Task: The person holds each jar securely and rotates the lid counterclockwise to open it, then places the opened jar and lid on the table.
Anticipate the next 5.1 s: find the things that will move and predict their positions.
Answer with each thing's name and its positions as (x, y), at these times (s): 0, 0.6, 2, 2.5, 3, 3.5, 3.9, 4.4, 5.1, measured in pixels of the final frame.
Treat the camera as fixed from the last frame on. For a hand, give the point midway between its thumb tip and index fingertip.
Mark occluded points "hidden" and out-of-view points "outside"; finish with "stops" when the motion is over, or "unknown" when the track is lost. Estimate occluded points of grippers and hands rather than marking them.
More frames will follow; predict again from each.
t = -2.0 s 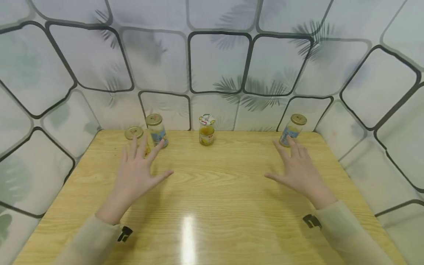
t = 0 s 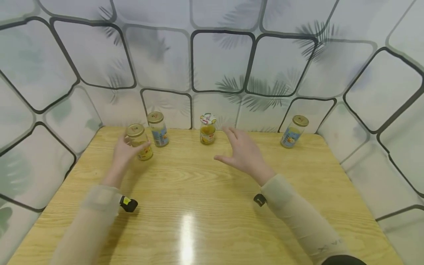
glass jar with yellow label: (141, 145) (141, 145) (155, 140) (179, 136) (197, 147) (207, 156) (209, 160) stops
gold metal jar lid: (135, 130) (135, 130) (149, 123) (176, 119) (198, 130) (210, 139) (211, 143) stops
left hand: (138, 136) (145, 142) (162, 140) (186, 138) (204, 149) (214, 159) (216, 161) (217, 164) (218, 164)
right hand: (219, 142) (216, 147) (219, 144) (220, 136) (219, 129) (210, 139) (208, 144) stops

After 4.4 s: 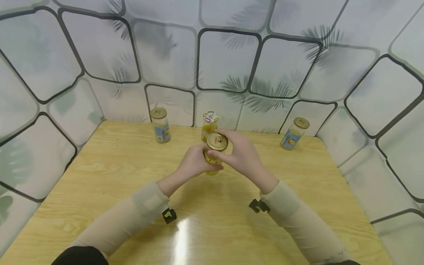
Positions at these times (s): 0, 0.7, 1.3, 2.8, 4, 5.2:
gold metal jar lid: (217, 141) (218, 143) (220, 143) (226, 134) (267, 155) (275, 177)
right hand: (212, 142) (212, 145) (216, 144) (228, 136) (269, 152) (277, 174)

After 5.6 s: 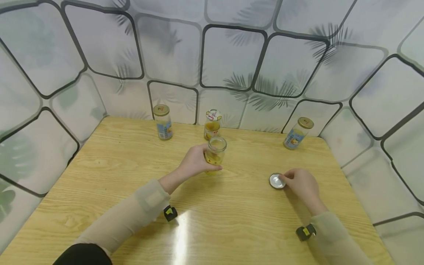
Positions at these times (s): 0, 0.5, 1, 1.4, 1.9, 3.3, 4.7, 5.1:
glass jar with yellow label: (215, 156) (215, 155) (221, 146) (238, 130) (256, 123) (259, 156) (278, 152) (281, 153)
left hand: (220, 161) (220, 160) (226, 153) (243, 135) (261, 127) (263, 161) (273, 159) (274, 157)

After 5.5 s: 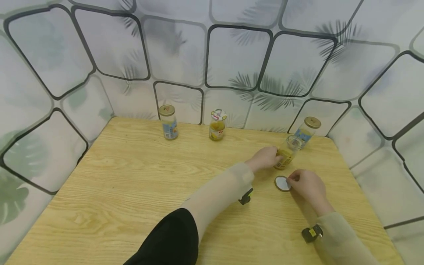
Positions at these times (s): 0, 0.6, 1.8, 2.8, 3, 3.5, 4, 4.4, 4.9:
left hand: (279, 157) (278, 149) (223, 88) (170, 92) (170, 98) (170, 107) (172, 111) (173, 114) (176, 118)

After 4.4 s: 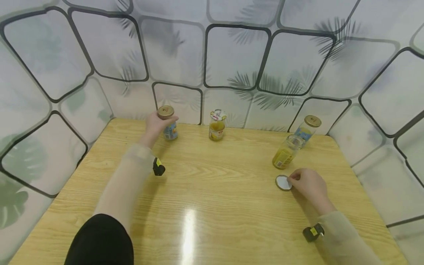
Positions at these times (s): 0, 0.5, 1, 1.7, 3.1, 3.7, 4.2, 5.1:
glass jar with blue label: (169, 126) (170, 125) (170, 125) (171, 119) (222, 143) (226, 155) (228, 157) (230, 160)
gold metal jar lid: (166, 111) (167, 110) (167, 110) (167, 102) (226, 124) (230, 138) (231, 140) (234, 143)
left hand: (172, 115) (175, 118) (175, 120) (176, 114) (231, 141) (236, 152) (237, 156) (240, 158)
right hand: (289, 180) (288, 180) (288, 180) (289, 180) (289, 180) (289, 180) (288, 181) (279, 138)

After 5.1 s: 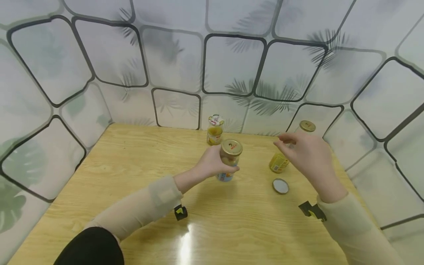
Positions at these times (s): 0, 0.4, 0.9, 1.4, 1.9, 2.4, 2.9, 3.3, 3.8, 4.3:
gold metal jar lid: (232, 146) (233, 148) (233, 149) (234, 150) (235, 151) (234, 152) (234, 152) (235, 148) (246, 145) (252, 150)
right hand: (275, 141) (246, 137) (231, 151) (231, 151) (231, 153) (233, 153) (234, 154) (237, 151) (248, 140) (253, 142)

